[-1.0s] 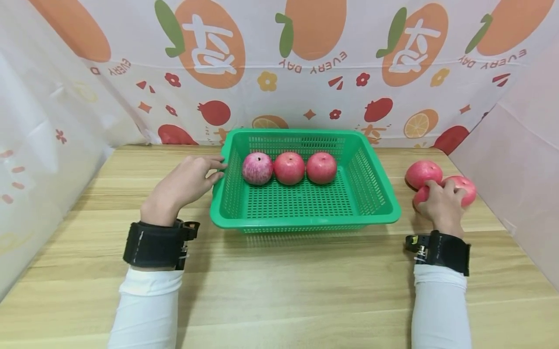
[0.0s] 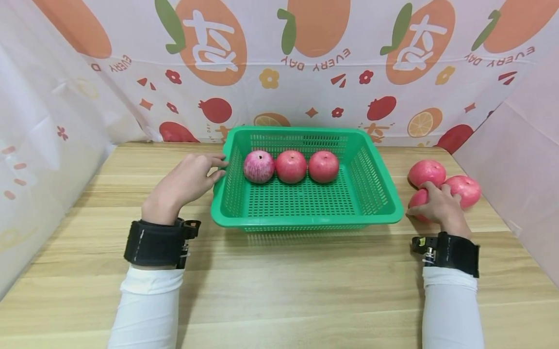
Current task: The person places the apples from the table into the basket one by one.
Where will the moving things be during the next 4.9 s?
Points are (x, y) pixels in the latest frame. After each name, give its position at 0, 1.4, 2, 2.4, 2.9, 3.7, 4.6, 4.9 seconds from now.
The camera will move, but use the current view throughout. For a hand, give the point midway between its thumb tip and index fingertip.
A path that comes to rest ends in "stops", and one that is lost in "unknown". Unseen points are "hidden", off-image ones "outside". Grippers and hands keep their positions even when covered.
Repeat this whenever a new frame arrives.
red apple: (424, 205) (423, 185) (420, 181) (422, 175) (422, 166) (417, 159) (393, 153) (382, 157)
right hand: (404, 201) (405, 173) (401, 169) (404, 162) (404, 154) (399, 148) (370, 143) (358, 146)

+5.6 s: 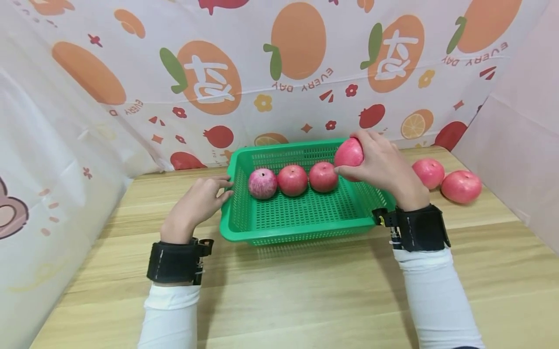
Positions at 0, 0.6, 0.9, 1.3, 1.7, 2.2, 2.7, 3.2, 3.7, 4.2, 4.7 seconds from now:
red apple: (352, 160) (340, 162) (334, 163) (325, 161) (318, 160) (310, 163) (303, 164) (294, 169) (289, 171) (286, 176) (280, 179)
right hand: (329, 154) (317, 160) (312, 161) (301, 160) (294, 160) (287, 161) (279, 165) (270, 169) (265, 173) (262, 180) (257, 183)

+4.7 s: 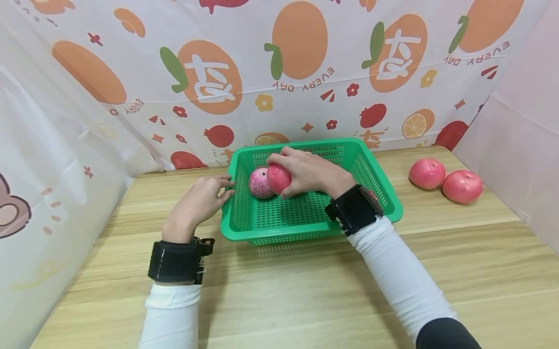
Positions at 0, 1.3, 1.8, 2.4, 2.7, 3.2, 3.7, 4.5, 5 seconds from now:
red apple: (281, 179) (277, 191) (276, 193) (273, 198) (272, 200) (272, 204) (269, 207) (265, 213) (265, 213)
right hand: (258, 183) (252, 193) (253, 196) (249, 202) (247, 205) (246, 209) stops

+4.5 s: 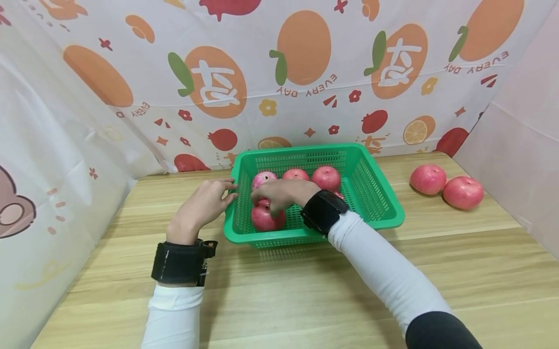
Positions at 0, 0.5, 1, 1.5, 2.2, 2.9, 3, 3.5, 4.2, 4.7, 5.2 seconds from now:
right hand: (248, 214) (249, 214) (250, 213) (250, 202) (266, 186) (283, 181) (284, 180) (297, 176) (311, 175) (318, 175) (329, 171)

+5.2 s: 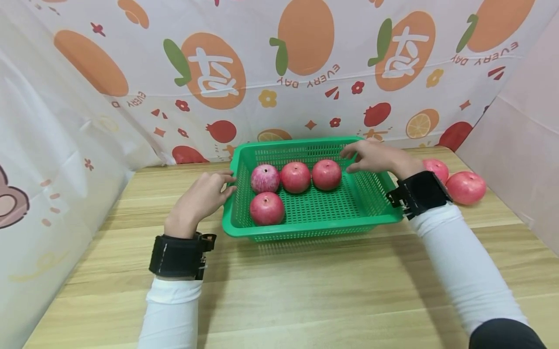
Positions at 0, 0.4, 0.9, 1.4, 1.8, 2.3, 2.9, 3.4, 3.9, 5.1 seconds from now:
red apple: (432, 174) (432, 174) (432, 174) (432, 174) (432, 174) (432, 174) (432, 174) (432, 174) (426, 175) (418, 182)
right hand: (330, 165) (339, 163) (352, 160) (363, 157) (369, 156) (380, 159) (390, 160) (400, 163) (405, 169) (394, 180)

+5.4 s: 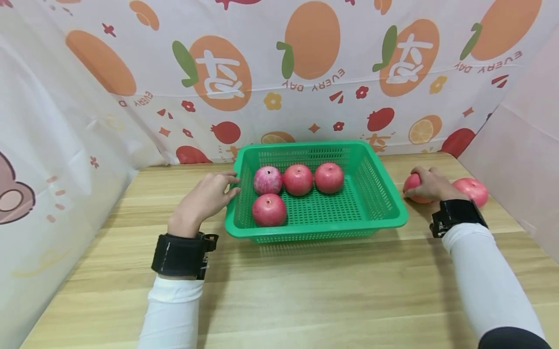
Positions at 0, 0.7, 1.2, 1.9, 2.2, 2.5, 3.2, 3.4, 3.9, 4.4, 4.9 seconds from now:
red apple: (420, 187) (418, 185) (417, 177) (410, 162) (407, 158) (406, 155) (404, 152) (402, 152) (398, 151) (393, 149) (387, 148)
right hand: (396, 185) (396, 180) (398, 171) (391, 157) (388, 152) (387, 149) (385, 145) (383, 144) (379, 144) (373, 143) (367, 142)

